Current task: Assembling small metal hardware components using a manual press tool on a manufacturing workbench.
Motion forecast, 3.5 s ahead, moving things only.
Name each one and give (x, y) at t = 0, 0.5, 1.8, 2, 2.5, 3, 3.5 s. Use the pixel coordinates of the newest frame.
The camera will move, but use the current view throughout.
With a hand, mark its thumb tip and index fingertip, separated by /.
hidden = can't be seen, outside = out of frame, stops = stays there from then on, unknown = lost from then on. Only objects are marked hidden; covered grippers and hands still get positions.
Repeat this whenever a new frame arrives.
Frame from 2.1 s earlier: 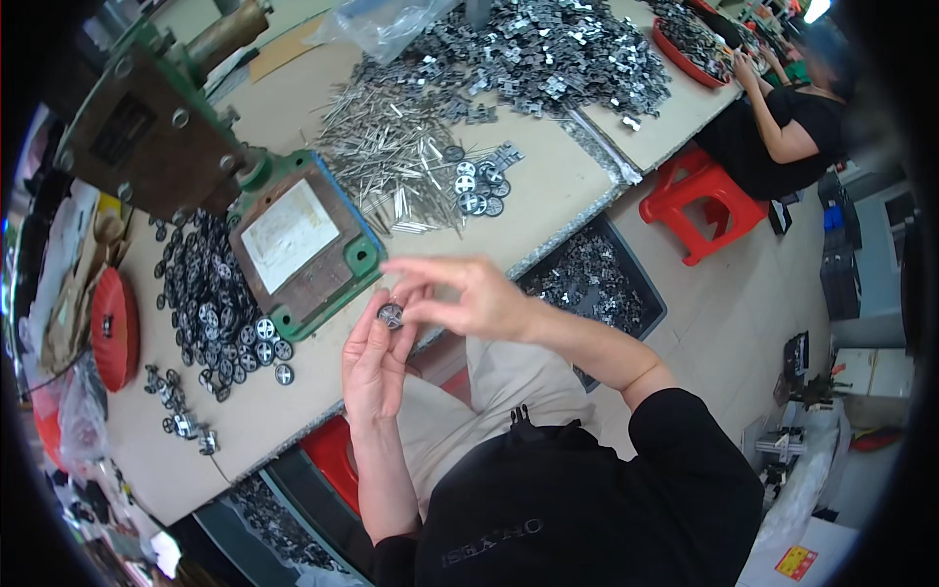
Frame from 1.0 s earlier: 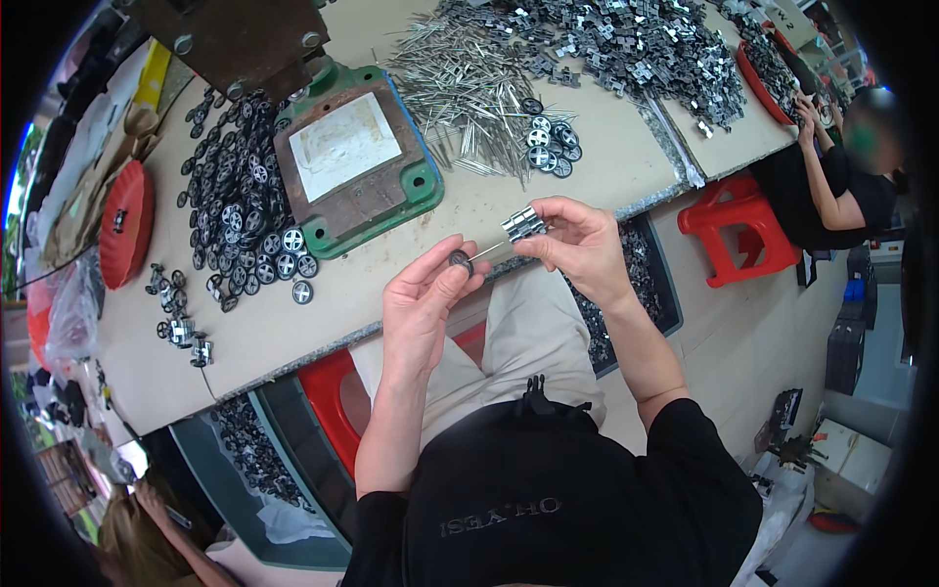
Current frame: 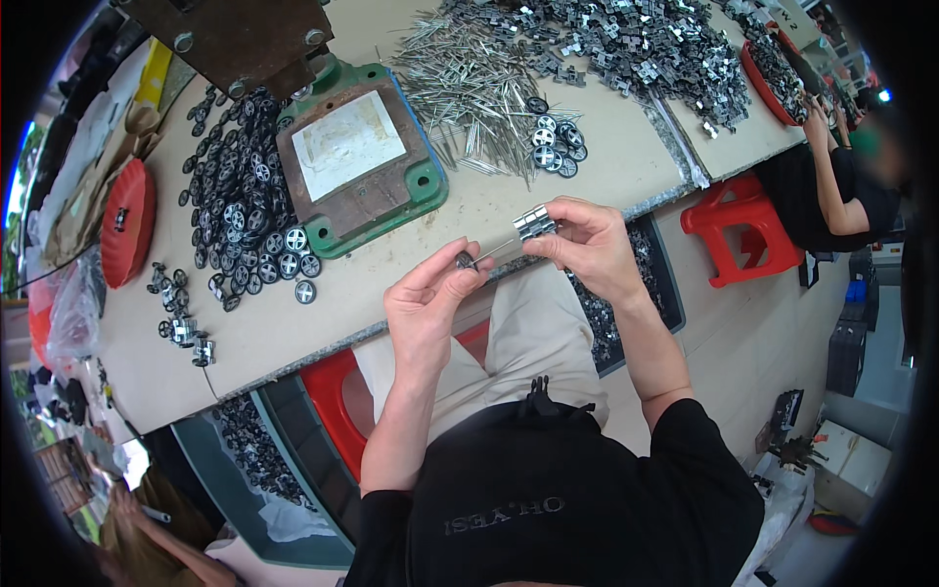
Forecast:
black wheel with silver spokes: (465, 261) (466, 264) (462, 262) (459, 260) (438, 271) hidden hidden
grey metal bracket: (536, 223) (527, 230) (482, 253) (479, 248) (456, 258) (466, 261) (467, 264)
black wheel with silver spokes: hidden hidden (536, 154) (531, 155) (505, 225) (500, 242) (495, 244)
left hand: (469, 272)/(463, 238) (473, 276)/(463, 243) (458, 268)/(462, 242) (459, 266)/(461, 239) (434, 275)/(437, 251) (451, 278)/(451, 248) (468, 286)/(454, 251)
right hand: (531, 245)/(524, 224) (522, 249)/(521, 228) (547, 166)/(535, 135) (538, 175)/(535, 143) (512, 242)/(497, 214) (508, 253)/(484, 225) (500, 256)/(485, 234)

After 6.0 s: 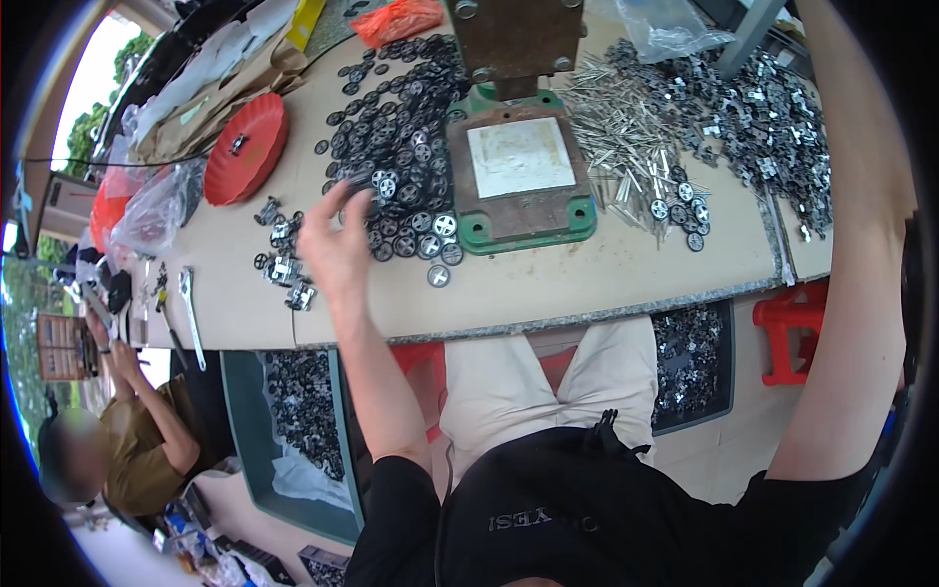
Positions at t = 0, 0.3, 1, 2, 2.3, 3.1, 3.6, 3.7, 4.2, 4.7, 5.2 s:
grey metal bracket: (352, 191) (343, 200) (325, 219) stops
black wheel with silver spokes: hidden hidden (373, 233) (576, 280) (580, 276) (585, 278) (583, 275) (578, 273) (587, 277) stops
thin metal axle pin: hidden hidden hidden (635, 216) (627, 221) (594, 264) (599, 266) (600, 267) (603, 269) (601, 270) (610, 266)
grey metal bracket: hidden hidden hidden hidden hidden hidden hidden hidden (708, 197) (729, 170) (640, 240)
left hand: (377, 185)/(362, 173) (341, 226)/(316, 209) (379, 240)/(370, 220) (566, 280)/(580, 258) (572, 276)/(586, 256) (572, 276)/(585, 256) (578, 281)/(587, 258) (574, 280)/(584, 252) (579, 277)/(589, 252) (573, 278)/(585, 255) (580, 282)/(588, 256)

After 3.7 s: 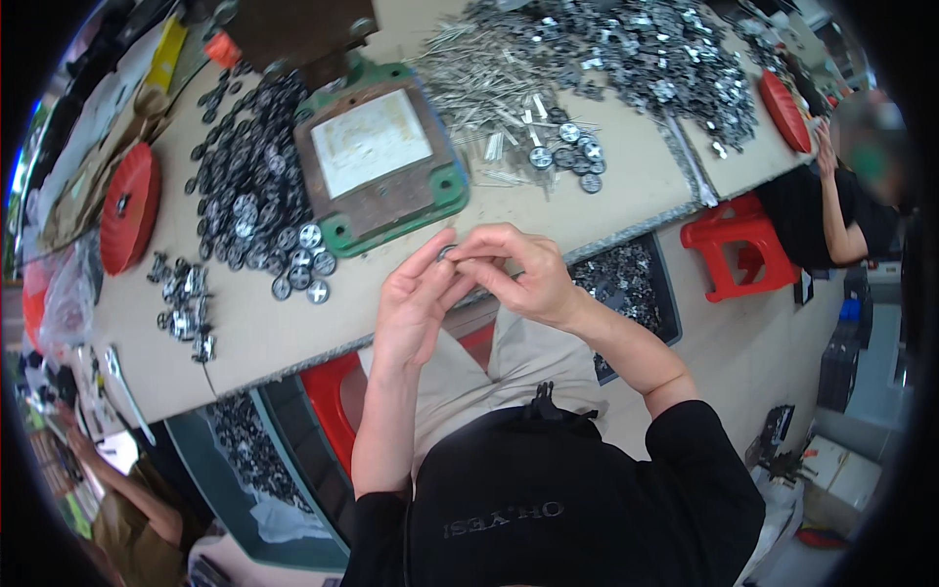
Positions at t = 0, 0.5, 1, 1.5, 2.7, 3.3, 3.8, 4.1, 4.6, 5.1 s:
black wheel with silver spokes: (448, 254) (459, 254) (456, 259) (461, 257) (472, 266) (470, 255) (461, 257) (461, 260) hidden hidden
thin metal axle pin: (468, 240) (475, 240) (472, 243) (480, 236) (486, 249) (487, 239) (488, 230) (489, 231) (481, 238) (485, 240)
grey metal bracket: hidden (578, 131) (597, 98) (503, 200) (504, 215) (481, 238) (472, 240) (470, 241) (457, 248) (461, 250)
black wheel with silver spokes: (540, 157) (540, 157) (540, 157) (540, 157) (540, 157) (540, 157) (537, 164) (490, 215) (489, 228) (492, 231)
left hand: (444, 262)/(449, 229) (448, 258)/(456, 228) (441, 261)/(451, 232) (450, 263)/(454, 233) (466, 270)/(466, 243) (465, 261)/(463, 232) (448, 260)/(458, 238) (452, 265)/(457, 239) (447, 271)/(441, 240) (455, 274)/(451, 241)
right hand: (472, 263)/(466, 239) (565, 132)/(577, 121) (583, 111)/(589, 92) (509, 218)/(500, 188) (509, 233)/(505, 198) (495, 251)/(483, 229) (540, 167)/(538, 151) (507, 222)/(498, 204) (507, 237)/(506, 216) (490, 242)/(484, 235)

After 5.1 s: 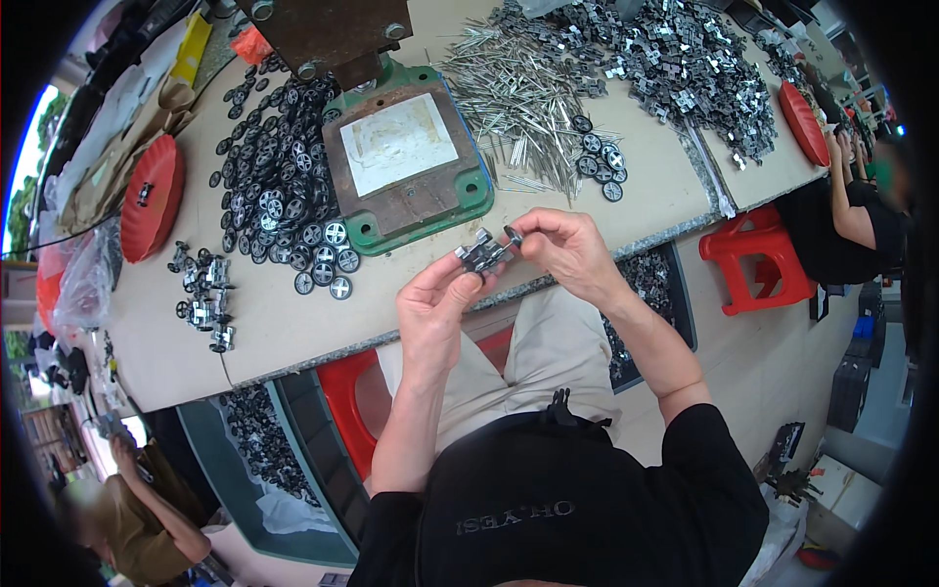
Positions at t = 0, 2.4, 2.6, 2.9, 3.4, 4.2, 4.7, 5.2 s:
grey metal bracket: (483, 254) (297, 200) (224, 272) stops
black wheel with silver spokes: (514, 236) hidden (241, 280) hidden hidden hidden hidden hidden
black wheel with silver spokes: hidden hidden (311, 281) (311, 281) (395, 291) (468, 258) (466, 258) (478, 255)
thin metal axle pin: hidden hidden hidden hidden (517, 192) (466, 244) (480, 243) (493, 241)
left hand: (476, 277)/(473, 245) (298, 213)/(287, 199) (234, 269)/(222, 259) (299, 282)/(281, 273) (396, 296)/(395, 267) (450, 253)/(464, 229) (454, 261)/(463, 231) (463, 259)/(473, 227)

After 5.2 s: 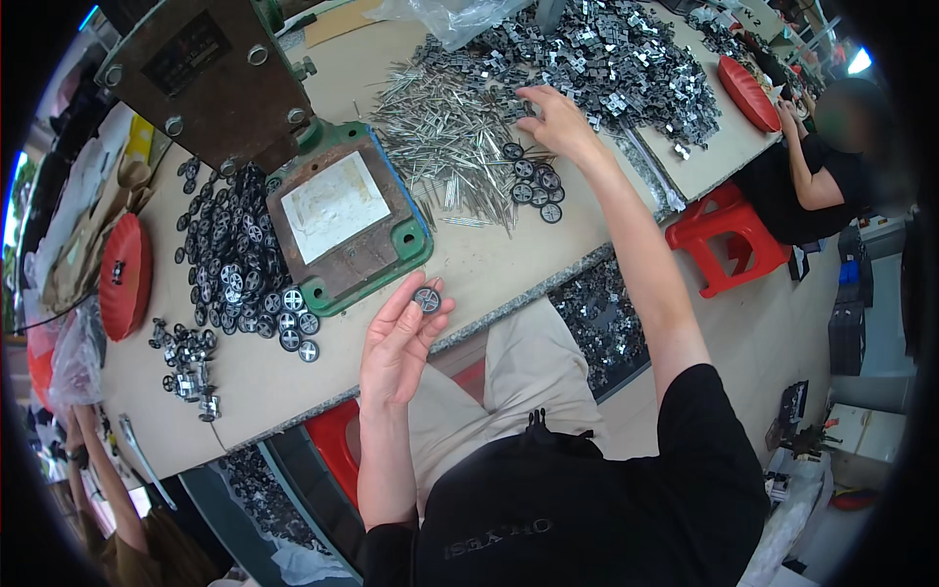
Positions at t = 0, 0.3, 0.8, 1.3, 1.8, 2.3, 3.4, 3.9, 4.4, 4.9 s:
thin metal axle pin: (439, 283) (435, 284) (444, 283) (443, 286) (441, 300) hidden (463, 285) stops
grey metal bracket: (524, 109) (510, 139) (459, 249) (457, 255) (444, 281) (440, 292) stops
black wheel with silver spokes: hidden hidden (514, 196) (514, 196) (514, 196) (514, 196) (469, 263) (462, 274) stops
left hand: (412, 306)/(419, 272) (410, 307)/(416, 276) (418, 311)/(418, 279) (421, 313)/(416, 282) (428, 319)/(420, 288) stops
right hand: (524, 116)/(523, 99) (513, 155)/(512, 126) (478, 248)/(462, 255) (471, 265)/(463, 259) (458, 293)/(453, 281) (453, 310)/(443, 289) (479, 273)/(468, 253) (476, 282)/(460, 264) (471, 285)/(457, 263) (476, 282)/(463, 257)

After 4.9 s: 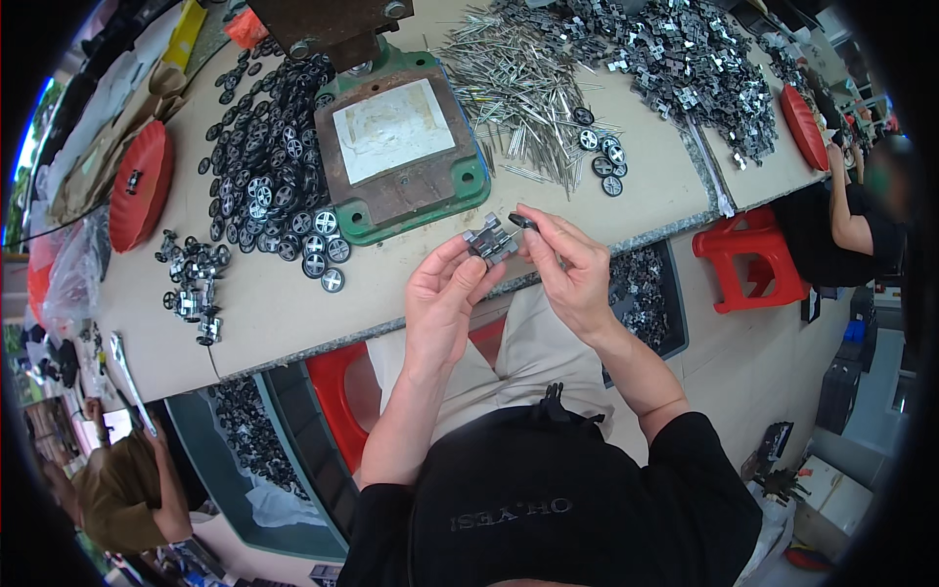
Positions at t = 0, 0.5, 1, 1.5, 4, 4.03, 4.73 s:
black wheel with silver spokes: (477, 257) (474, 256) (465, 258) (360, 144) hidden hidden hidden
grey metal bracket: (491, 241) (493, 243) (481, 244) (379, 124) hidden hidden hidden
black wheel with silver spokes: (522, 222) (517, 232) (512, 233) (388, 102) hidden hidden hidden
black wheel with silver spokes: hidden hidden (313, 265) hidden (308, 262) (309, 258) (454, 238)
thin metal axle pin: hidden hidden hidden hidden (516, 171) (516, 171) (515, 149)
left hand: (474, 261)/(473, 233) (478, 267)/(469, 239) (465, 268)/(465, 237) (400, 137)/(384, 118) (325, 265)/(305, 244) (326, 264)/(305, 242) (440, 246)/(453, 210)
right hand: (530, 238)/(522, 209) (527, 253)/(522, 217) (512, 258)/(509, 238) (517, 163)/(510, 136) (539, 176)/(540, 167) (534, 177)/(535, 169) (529, 157)/(524, 149)

